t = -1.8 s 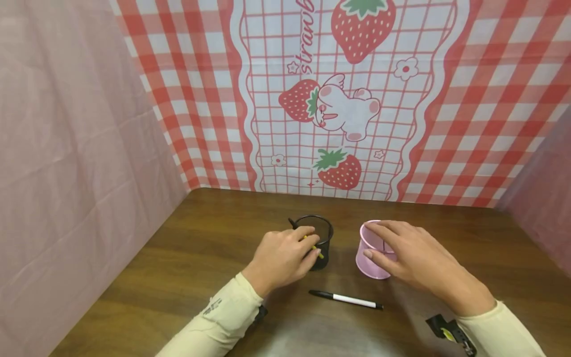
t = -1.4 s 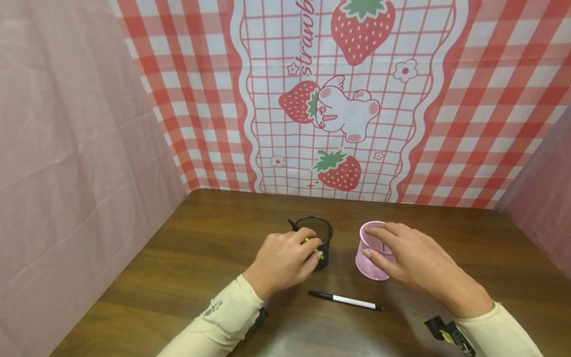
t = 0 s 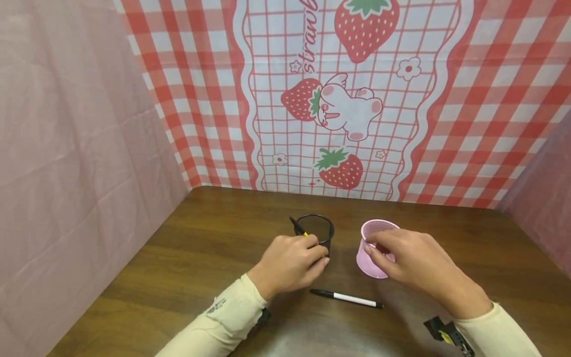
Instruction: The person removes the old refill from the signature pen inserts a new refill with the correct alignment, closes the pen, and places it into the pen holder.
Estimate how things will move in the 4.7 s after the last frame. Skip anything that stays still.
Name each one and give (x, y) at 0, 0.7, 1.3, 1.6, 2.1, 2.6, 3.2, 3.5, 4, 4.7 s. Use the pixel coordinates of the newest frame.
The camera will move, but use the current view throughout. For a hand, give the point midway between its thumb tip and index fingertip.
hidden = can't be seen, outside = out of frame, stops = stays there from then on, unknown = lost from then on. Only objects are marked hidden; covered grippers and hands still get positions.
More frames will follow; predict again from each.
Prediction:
left hand: (331, 256) (329, 267) (327, 274) (326, 278) (325, 281) (325, 286) (323, 287) (323, 289) stops
right hand: (375, 252) (372, 258) (365, 263) (361, 266) (358, 269) (357, 272) (357, 275) (357, 276) stops

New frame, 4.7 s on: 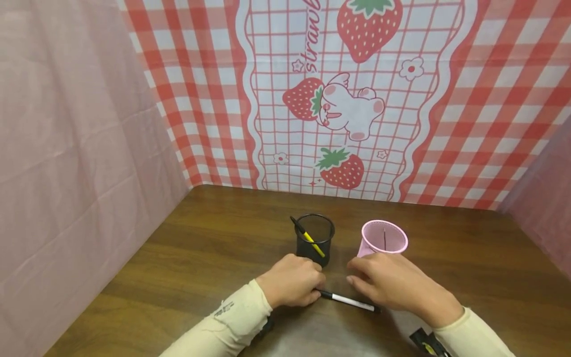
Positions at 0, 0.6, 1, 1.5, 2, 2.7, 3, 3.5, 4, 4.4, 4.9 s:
white pen barrel with black end: (355, 303) (355, 298) (351, 285) (352, 275) (354, 270) (355, 265) (354, 265) (354, 262) (357, 264) (358, 261) (359, 259)
black pen grip section with refill: (326, 295) (325, 290) (325, 281) (324, 273) (324, 270) (327, 263) (327, 262) (327, 257) stops
left hand: (321, 292) (319, 288) (319, 279) (321, 274) (322, 271) (328, 262) (332, 261) stops
right hand: (356, 279) (356, 279) (354, 279) (355, 278) (362, 277) (364, 269) (364, 269) (364, 270) (363, 270) (360, 267) (359, 265)

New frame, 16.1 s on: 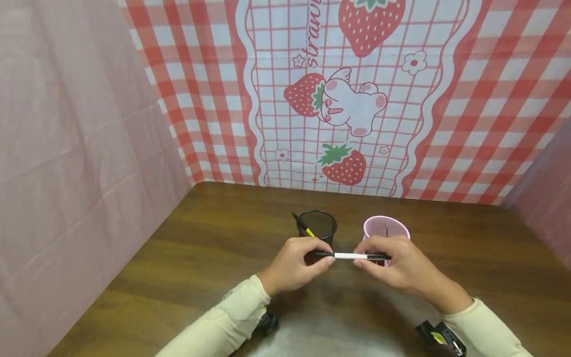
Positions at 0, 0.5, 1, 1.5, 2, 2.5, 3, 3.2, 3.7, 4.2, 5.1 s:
white pen barrel with black end: (360, 257) (361, 258) (363, 259) (363, 258) (363, 256) (364, 256) (365, 256) (366, 255) (368, 252) (369, 251) (373, 249)

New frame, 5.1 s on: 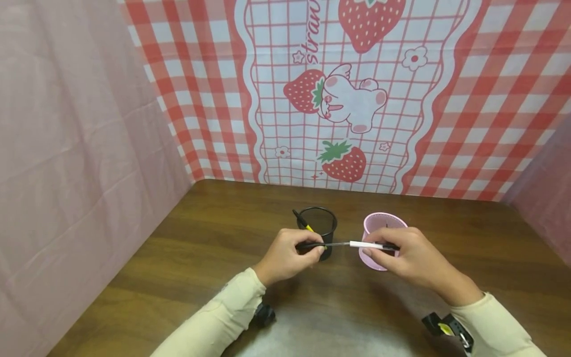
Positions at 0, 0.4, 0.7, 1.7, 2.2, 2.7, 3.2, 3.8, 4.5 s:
white pen barrel with black end: (373, 246) (373, 245) (373, 247) (371, 247) (370, 249) (368, 251) (365, 254) (363, 261) (366, 280)
right hand: (370, 250) (369, 249) (368, 249) (369, 252) (369, 253) (369, 257) (368, 259) (366, 266) (372, 283)

